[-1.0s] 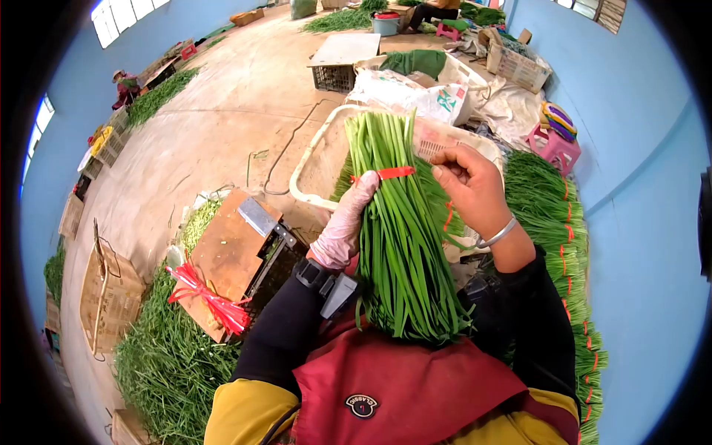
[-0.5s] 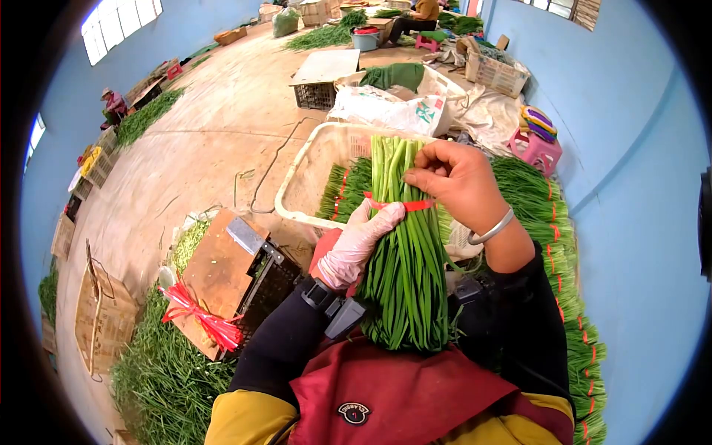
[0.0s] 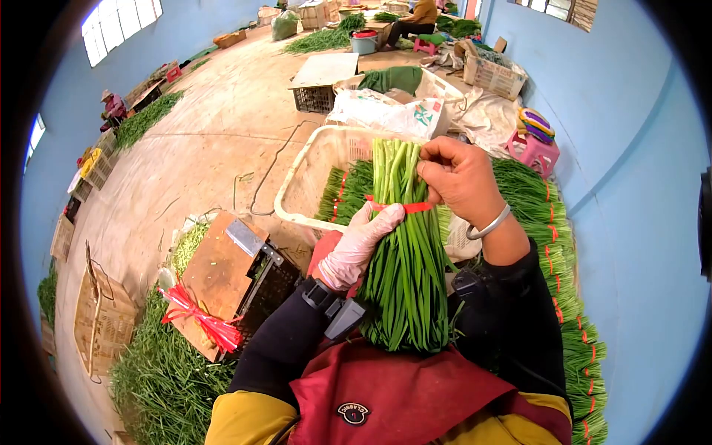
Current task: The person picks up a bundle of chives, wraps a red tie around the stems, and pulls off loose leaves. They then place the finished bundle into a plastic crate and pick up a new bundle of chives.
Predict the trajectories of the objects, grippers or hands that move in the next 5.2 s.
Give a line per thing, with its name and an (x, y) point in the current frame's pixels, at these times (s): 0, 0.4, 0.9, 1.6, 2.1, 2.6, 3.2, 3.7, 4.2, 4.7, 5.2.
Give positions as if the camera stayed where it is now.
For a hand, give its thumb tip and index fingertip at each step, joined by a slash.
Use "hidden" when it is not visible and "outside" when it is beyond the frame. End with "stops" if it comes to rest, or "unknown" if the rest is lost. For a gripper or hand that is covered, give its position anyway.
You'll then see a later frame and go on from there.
chive bundle with red tie: (405, 245) (404, 243) (376, 234) (395, 226) (388, 223) (374, 217) (358, 213) (353, 201) (354, 176) (370, 179) (354, 203)
left hand: (397, 203)/(402, 200) (390, 202)/(398, 203) (320, 179)/(354, 170) (336, 176)/(364, 166) (339, 184)/(354, 176) (331, 184)/(342, 175) (320, 183)/(328, 174) (301, 181)/(315, 166) (317, 170)/(325, 147) (331, 175)/(346, 151) (311, 182)/(320, 173)
right hand: (417, 164)/(417, 164) (428, 126)/(431, 126) (671, 151)/(654, 131) (429, 226)/(427, 185) (482, 243)/(483, 240) (468, 265)/(470, 264) (436, 233)/(436, 234) (426, 260)/(432, 260) (406, 243)/(416, 183) (434, 204)/(413, 187) (472, 221)/(468, 211)

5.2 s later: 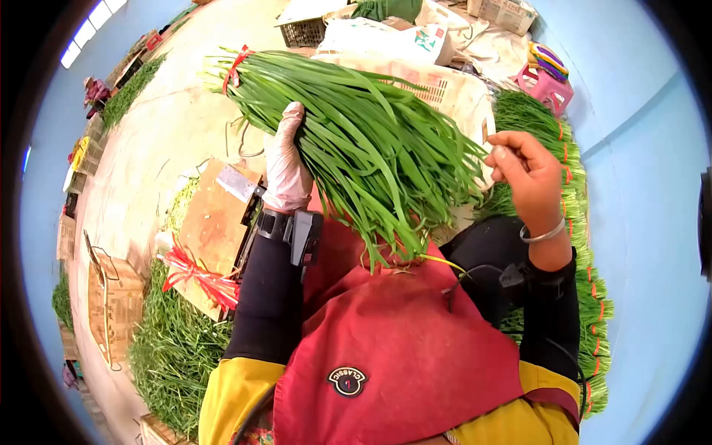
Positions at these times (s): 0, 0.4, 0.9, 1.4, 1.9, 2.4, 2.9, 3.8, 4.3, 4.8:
chive bundle with red tie: (347, 128) (335, 133) (330, 133) (315, 129) (316, 130) (317, 129) (297, 119) (316, 41) (350, 71) (413, 75)
left hand: (292, 108)/(303, 96) (290, 109)/(294, 99) (278, 104)/(287, 94) (253, 116)/(262, 105) (249, 122)/(261, 108) (249, 124)/(263, 109) (265, 117)/(269, 103) (314, 58)/(303, 45) (337, 83)/(327, 65) (420, 78)/(402, 69)
right hand: (495, 147)/(489, 134) (430, 193)/(428, 196) (435, 198)/(437, 200) (427, 213)/(427, 214) (418, 204)/(419, 208) (392, 229)/(400, 239) (462, 169)/(457, 157) (496, 82)/(493, 81) (451, 123)/(451, 125) (420, 91)/(424, 74)

